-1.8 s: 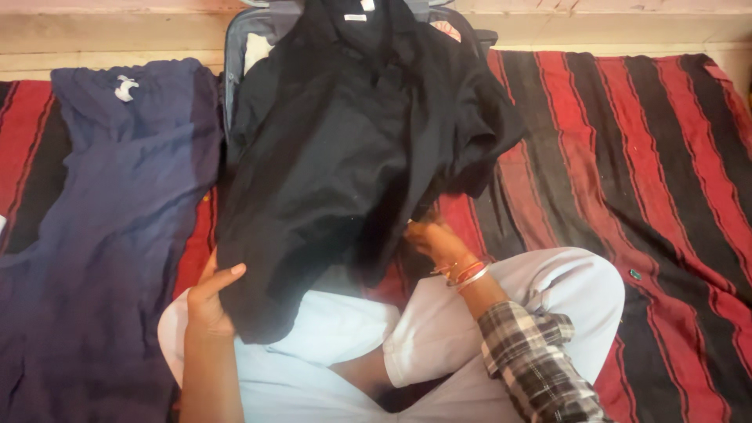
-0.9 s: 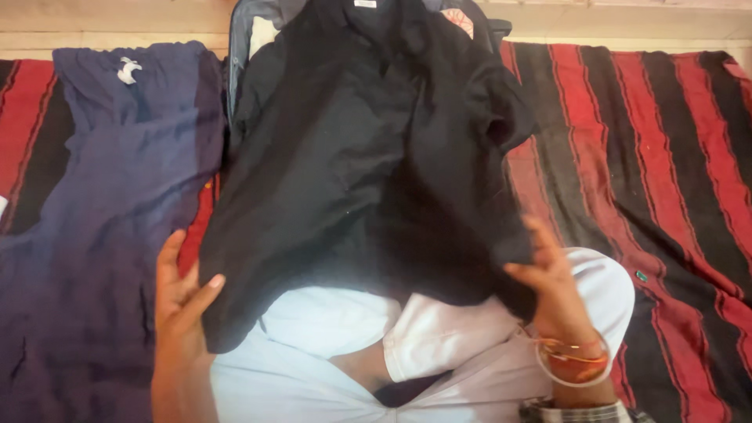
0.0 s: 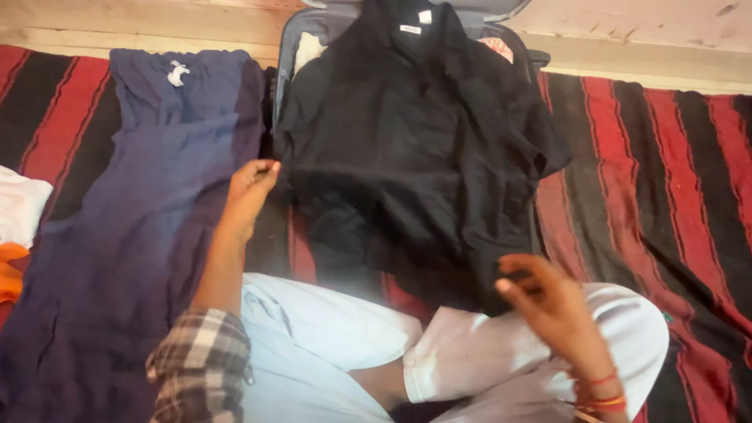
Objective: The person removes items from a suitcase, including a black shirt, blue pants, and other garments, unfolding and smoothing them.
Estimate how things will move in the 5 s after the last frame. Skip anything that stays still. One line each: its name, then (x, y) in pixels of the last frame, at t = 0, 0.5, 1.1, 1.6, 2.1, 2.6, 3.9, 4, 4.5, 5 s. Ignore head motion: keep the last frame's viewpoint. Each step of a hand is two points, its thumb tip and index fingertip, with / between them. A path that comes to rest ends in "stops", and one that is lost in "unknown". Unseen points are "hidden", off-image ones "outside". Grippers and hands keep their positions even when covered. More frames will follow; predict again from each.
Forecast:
black collared shirt: (417, 147) (425, 151) (422, 148) (427, 148) (424, 150) (424, 146) (406, 134) (404, 134) (436, 133) (425, 138)
left hand: (278, 172)/(278, 165) (297, 184)/(295, 161) (326, 212)/(334, 208) (318, 221)/(321, 204) (294, 228)/(300, 221) (195, 169)/(186, 156) (353, 235)/(353, 231) (428, 245)/(428, 237) (598, 186)/(578, 177) (451, 165)/(451, 160)
right hand: (501, 286)/(506, 263) (362, 272)/(368, 240) (366, 216)/(357, 225) (356, 230)/(350, 243) (312, 253)/(304, 238) (310, 277)/(301, 293) (544, 179)/(543, 166) (549, 176)/(547, 176) (675, 130)/(682, 122) (602, 148)/(618, 134)

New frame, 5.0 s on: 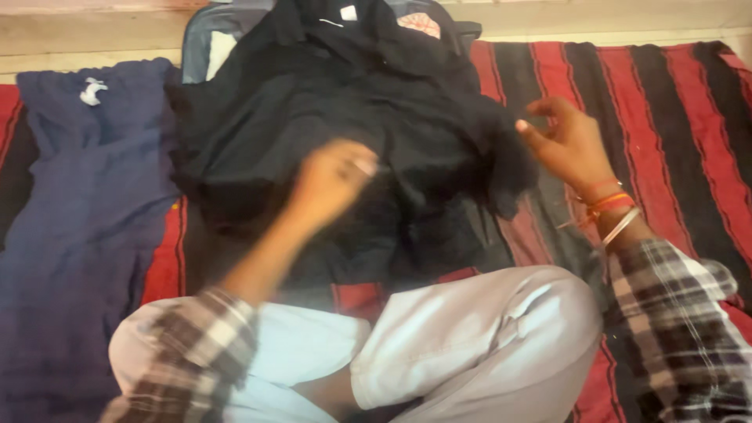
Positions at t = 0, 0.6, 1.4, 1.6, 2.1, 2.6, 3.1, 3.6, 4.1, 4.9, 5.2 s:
black collared shirt: (347, 135) (343, 151) (474, 233) (465, 249) (469, 237) (339, 344) (336, 150) (347, 150) (337, 145) (330, 154) (316, 171)
left hand: (367, 165)/(367, 158) (244, 108)/(220, 98) (415, 417)/(441, 410) outside/(372, 419) outside/(246, 411) (59, 362)/(101, 334) (254, 248)/(244, 227) (294, 266)/(265, 252) (294, 286)/(289, 246) (255, 318)/(259, 285) (177, 365)/(181, 330)
right hand: (521, 125)/(536, 108) (418, 121)/(432, 88) (443, 124)/(460, 83) (464, 132)/(477, 88) (533, 198)/(509, 154) (559, 279)/(486, 248) (441, 205)/(437, 192) (432, 246)/(447, 219) (377, 286)/(364, 251) (339, 302)/(344, 282) (399, 281)/(386, 269)

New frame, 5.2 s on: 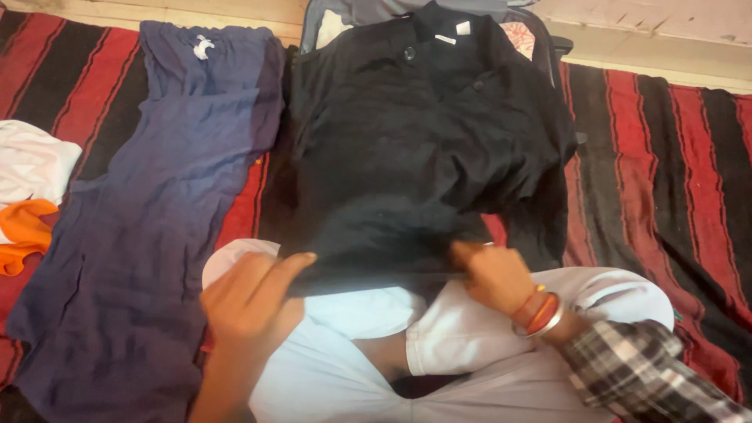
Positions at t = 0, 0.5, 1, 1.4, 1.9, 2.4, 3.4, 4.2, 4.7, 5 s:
black collared shirt: (425, 153) (427, 148) (428, 186) (424, 187) (426, 191) (417, 181) (428, 178) (422, 182) stops
left hand: (288, 291)/(306, 259) (234, 276)/(237, 253) (235, 402)/(269, 375) (288, 207)/(293, 187) (287, 152)/(297, 169) (256, 162)/(234, 151) (225, 152)/(267, 150) (178, 184)/(197, 204) (380, 215)/(382, 208) (518, 252)/(523, 244)
right hand: (466, 275)/(456, 260) (620, 208)/(622, 201) (642, 387)/(613, 375) (561, 249)/(541, 227) (409, 279)/(409, 269) (311, 179)/(311, 177) (305, 145)/(298, 161) (376, 202)/(363, 210) (621, 135)/(615, 135) (571, 179)/(563, 177)

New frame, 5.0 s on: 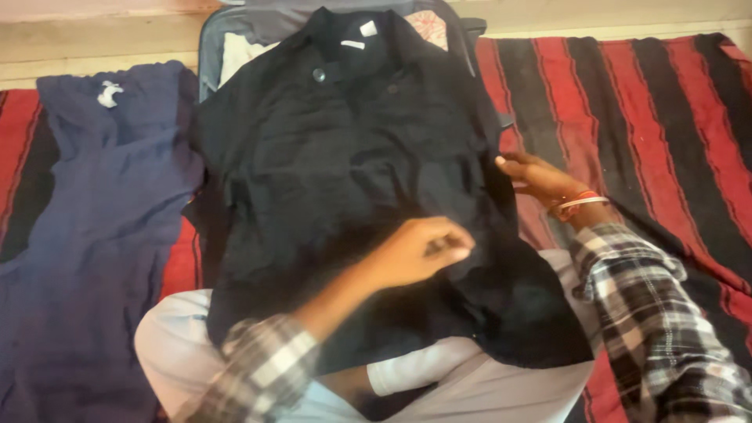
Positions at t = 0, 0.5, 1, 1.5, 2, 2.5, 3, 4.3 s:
black collared shirt: (358, 194) (355, 199) (360, 201) (351, 201) (357, 200) (359, 189) (362, 192) (363, 293)
left hand: (462, 252)/(467, 243) (496, 194)/(489, 200) (504, 179)/(502, 160) (495, 166)/(486, 150) (537, 175)/(529, 133) (409, 204)/(415, 189) (237, 101)/(211, 73) (269, 347)/(277, 299)
right hand: (505, 162)/(500, 160) (512, 157)/(500, 160) (541, 144)/(529, 146) (539, 156)/(526, 157) (538, 182)/(541, 178) (587, 140)/(603, 132) (450, 106)/(461, 71) (463, 293)/(433, 251)

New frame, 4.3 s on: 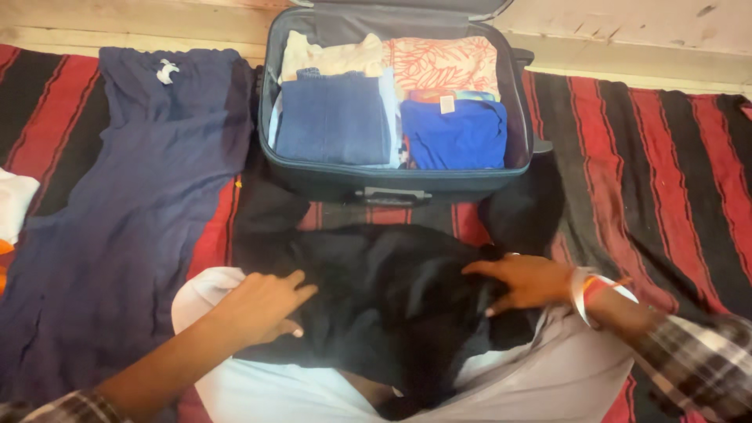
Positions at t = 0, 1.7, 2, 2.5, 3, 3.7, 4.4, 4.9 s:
black collared shirt: (394, 300) (160, 188) (216, 176) (200, 189) (163, 223) (161, 221) (134, 239) (132, 222)
left hand: (295, 337)/(309, 292) outside (144, 281)/(115, 283) (90, 290)/(87, 297) outside (249, 268)/(232, 241) (64, 400)/(67, 383) (122, 326)/(130, 305)
right hand: (494, 315)/(467, 269) (260, 88)/(263, 62) (304, 273)/(313, 259) (288, 241)/(309, 227) (199, 295)/(226, 302) (363, 221)/(378, 220) (311, 210)/(323, 203) outside

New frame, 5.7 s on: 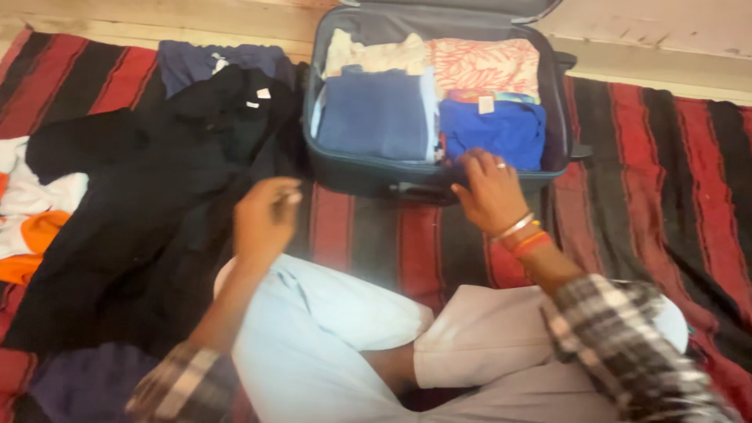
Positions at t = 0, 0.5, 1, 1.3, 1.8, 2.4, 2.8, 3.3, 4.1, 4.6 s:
small blue denim pants: (371, 115) (371, 115) (399, 89) (384, 91) (482, 148) (440, 209) (437, 203) (427, 197) (416, 230) (396, 191)
left hand: (293, 194)/(292, 183) (445, 149)/(425, 98) (415, 131)/(414, 104) (387, 114)/(384, 98) (482, 239)/(488, 196) (381, 201)/(407, 206) (374, 198)/(400, 204) (363, 201)/(384, 203) (379, 210)/(384, 202) (347, 193)/(353, 178)
right hand: (455, 187)/(461, 156) (455, 182)/(472, 155) (454, 182)/(471, 154) (453, 183)/(466, 154) (500, 161)/(487, 155) (473, 197)/(479, 185) (458, 207)/(484, 172) (477, 248)/(472, 231) (431, 281)/(438, 258) (476, 280)/(463, 267)

